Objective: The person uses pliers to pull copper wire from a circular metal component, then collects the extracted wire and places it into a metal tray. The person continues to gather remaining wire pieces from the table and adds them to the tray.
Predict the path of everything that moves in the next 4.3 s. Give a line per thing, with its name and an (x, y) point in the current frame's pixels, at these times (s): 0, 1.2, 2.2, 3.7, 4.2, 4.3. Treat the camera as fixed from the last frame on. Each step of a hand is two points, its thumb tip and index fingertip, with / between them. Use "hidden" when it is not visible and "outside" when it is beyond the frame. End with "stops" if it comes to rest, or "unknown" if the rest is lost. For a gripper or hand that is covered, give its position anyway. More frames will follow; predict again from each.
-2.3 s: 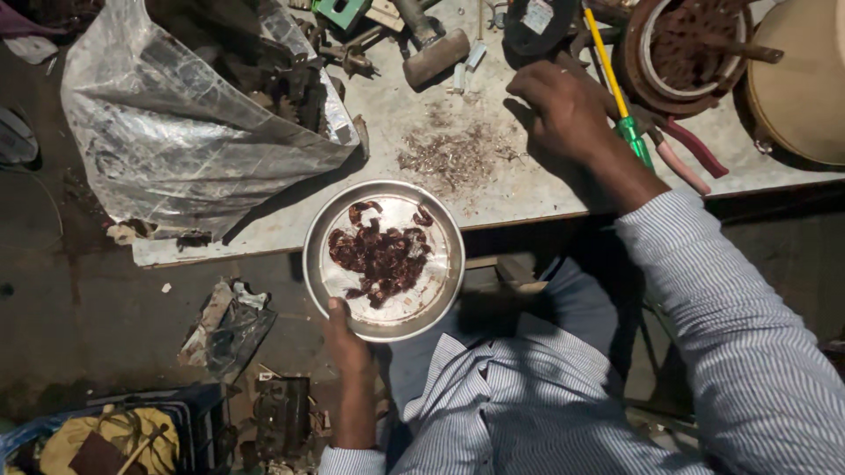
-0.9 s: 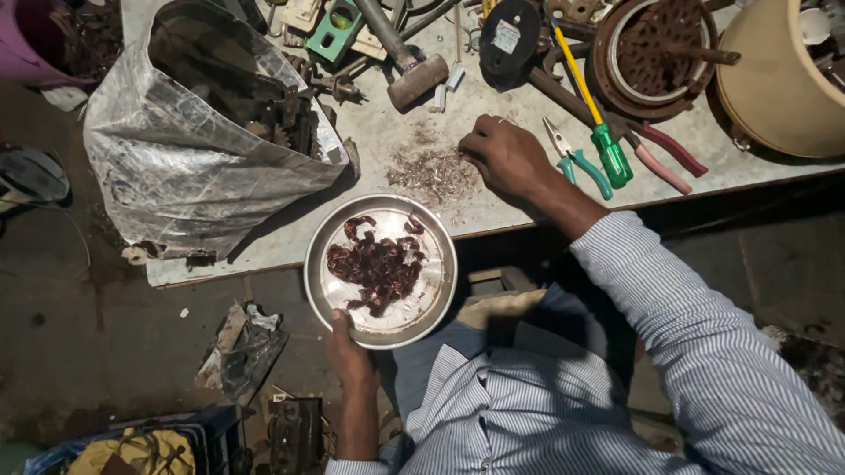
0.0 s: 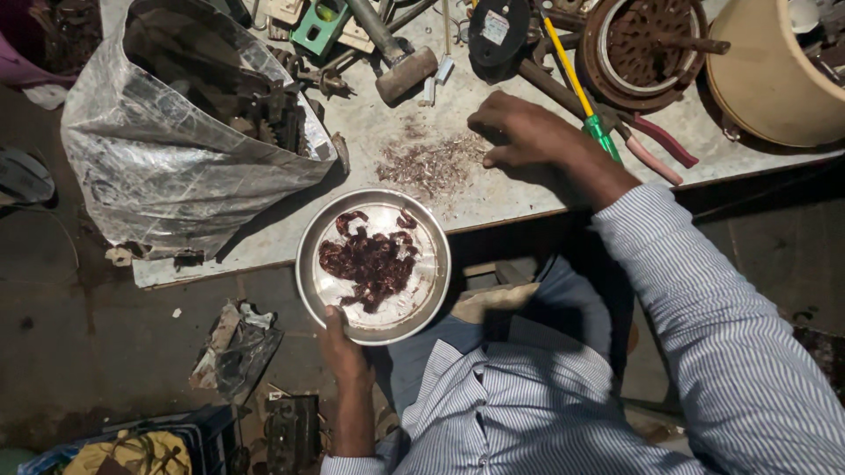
left hand: (329, 310)/(330, 295) (331, 308)/(338, 293) (332, 307)/(343, 292) (323, 308)/(341, 293) (326, 303)/(346, 288) (327, 302)/(346, 286)
right hand: (487, 160)/(473, 122) (475, 141)/(476, 138) (424, 173)/(422, 166) (478, 177)/(485, 143) (467, 175)/(471, 157) (468, 174)/(471, 161)

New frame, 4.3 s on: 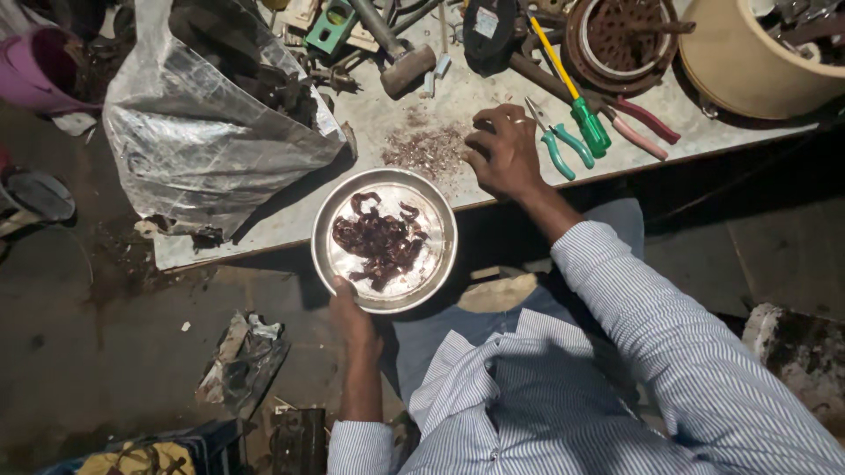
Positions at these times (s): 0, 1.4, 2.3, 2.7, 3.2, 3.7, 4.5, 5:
round metal tray with copper wire: (384, 240) (389, 247) (385, 251) (370, 254) (353, 304) (367, 332) (375, 318) (381, 314)
left hand: (337, 279)/(355, 269) (337, 286)/(356, 282) (333, 287)/(352, 282) (321, 293)/(341, 285) (302, 344)/(316, 337) (320, 376)/(338, 371) (329, 358)/(341, 354) (334, 355)/(351, 346)
right hand: (469, 159)/(472, 146) (441, 198)/(430, 187) (459, 226)/(454, 210) (481, 206)/(473, 194) (472, 188)/(456, 174) (444, 231)/(444, 217) (413, 239)/(409, 245) (411, 298)/(405, 280)

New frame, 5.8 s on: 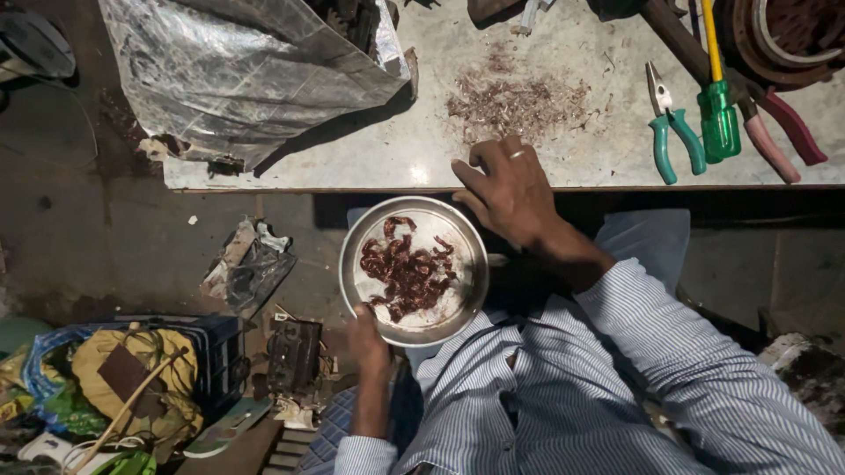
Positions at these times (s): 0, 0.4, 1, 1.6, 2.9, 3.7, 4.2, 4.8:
round metal tray with copper wire: (413, 270) (414, 269) (421, 264) (436, 265) (437, 267) (422, 280) (420, 282) (426, 278)
left hand: (358, 309)/(379, 302) (358, 303)/(381, 296) (364, 297)/(387, 292) (378, 293)/(399, 283) (379, 295)/(400, 288) (363, 312)/(382, 303) stops
right hand: (457, 201)/(456, 164) (460, 202)/(459, 185) (458, 177)/(465, 175) (461, 267)/(466, 270) (469, 100)/(470, 94) (468, 190)/(470, 190) (502, 197)/(503, 187) (482, 157)/(489, 152)

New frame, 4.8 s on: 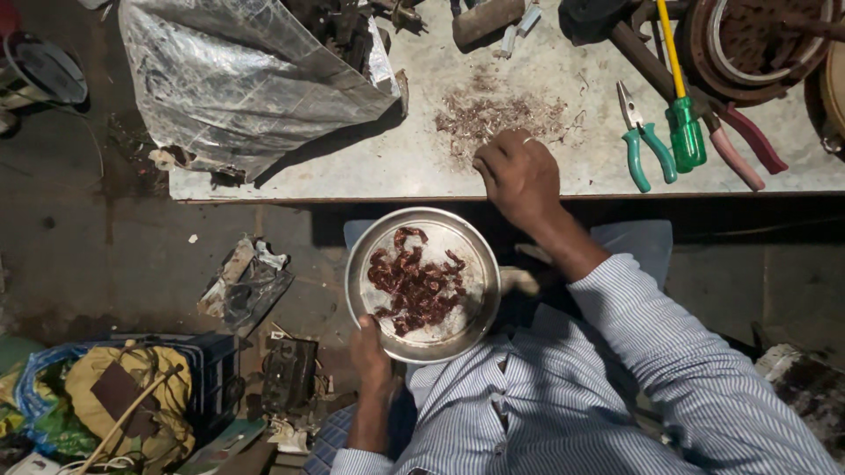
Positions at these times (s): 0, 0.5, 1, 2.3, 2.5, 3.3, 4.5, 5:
round metal tray with copper wire: (422, 285) (424, 281) (427, 283) (429, 277) (430, 279) (418, 288) (458, 271) (462, 270)
left hand: (362, 319)/(385, 309) (361, 315)/(384, 318) (365, 314)/(386, 311) (369, 310)/(388, 317) (367, 312)/(387, 309) (362, 320)/(383, 310) (402, 291)/(420, 280) (406, 290)/(425, 279)
right hand: (474, 164)/(481, 159) (478, 163)/(483, 143) (470, 164)/(477, 151) (541, 104)/(543, 100) (524, 154)/(524, 151) (460, 209)/(455, 189) (509, 225)/(502, 210) (490, 200)/(508, 173)

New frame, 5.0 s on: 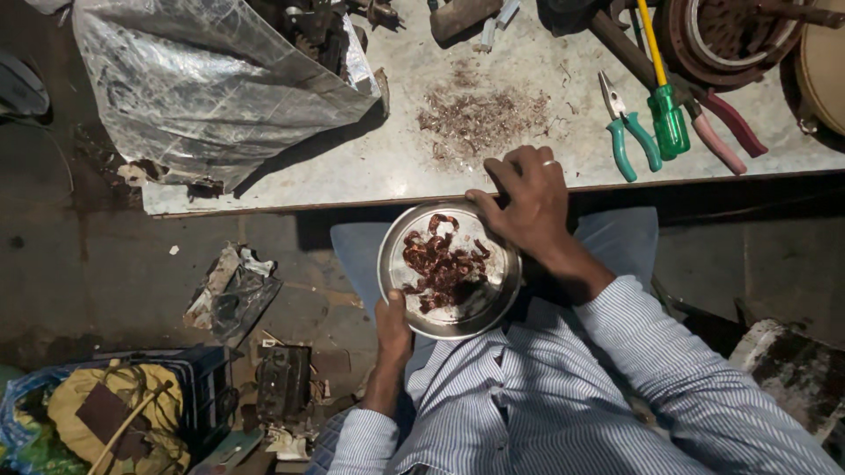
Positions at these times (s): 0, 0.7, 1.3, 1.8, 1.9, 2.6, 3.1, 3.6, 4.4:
right hand: (473, 196)/(489, 168) (479, 174)/(482, 170) (501, 148)/(503, 150) (522, 149)/(517, 152) (521, 176)/(518, 181) (499, 196)/(497, 188) (491, 164)/(484, 155) (500, 164)/(497, 152) (501, 161)/(504, 155)

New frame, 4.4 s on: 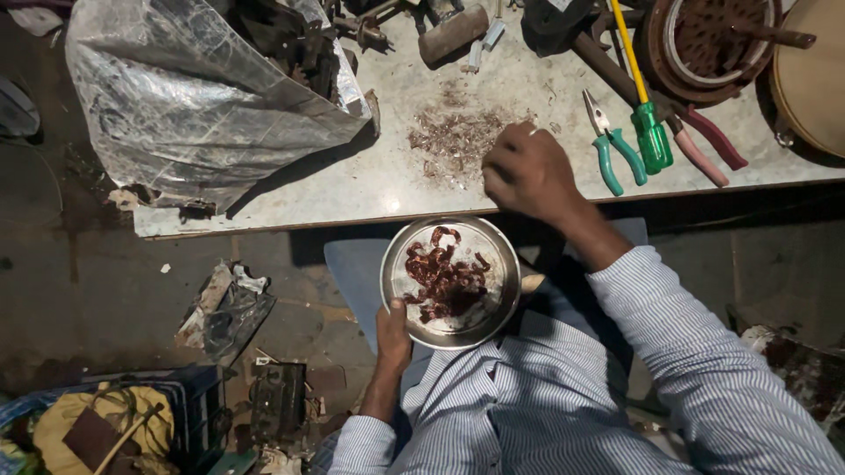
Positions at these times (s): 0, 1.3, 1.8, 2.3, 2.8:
right hand: (489, 171)/(491, 165) (522, 219)/(519, 218) (534, 214)/(531, 198) (517, 169)/(523, 167) (516, 248)/(512, 244)

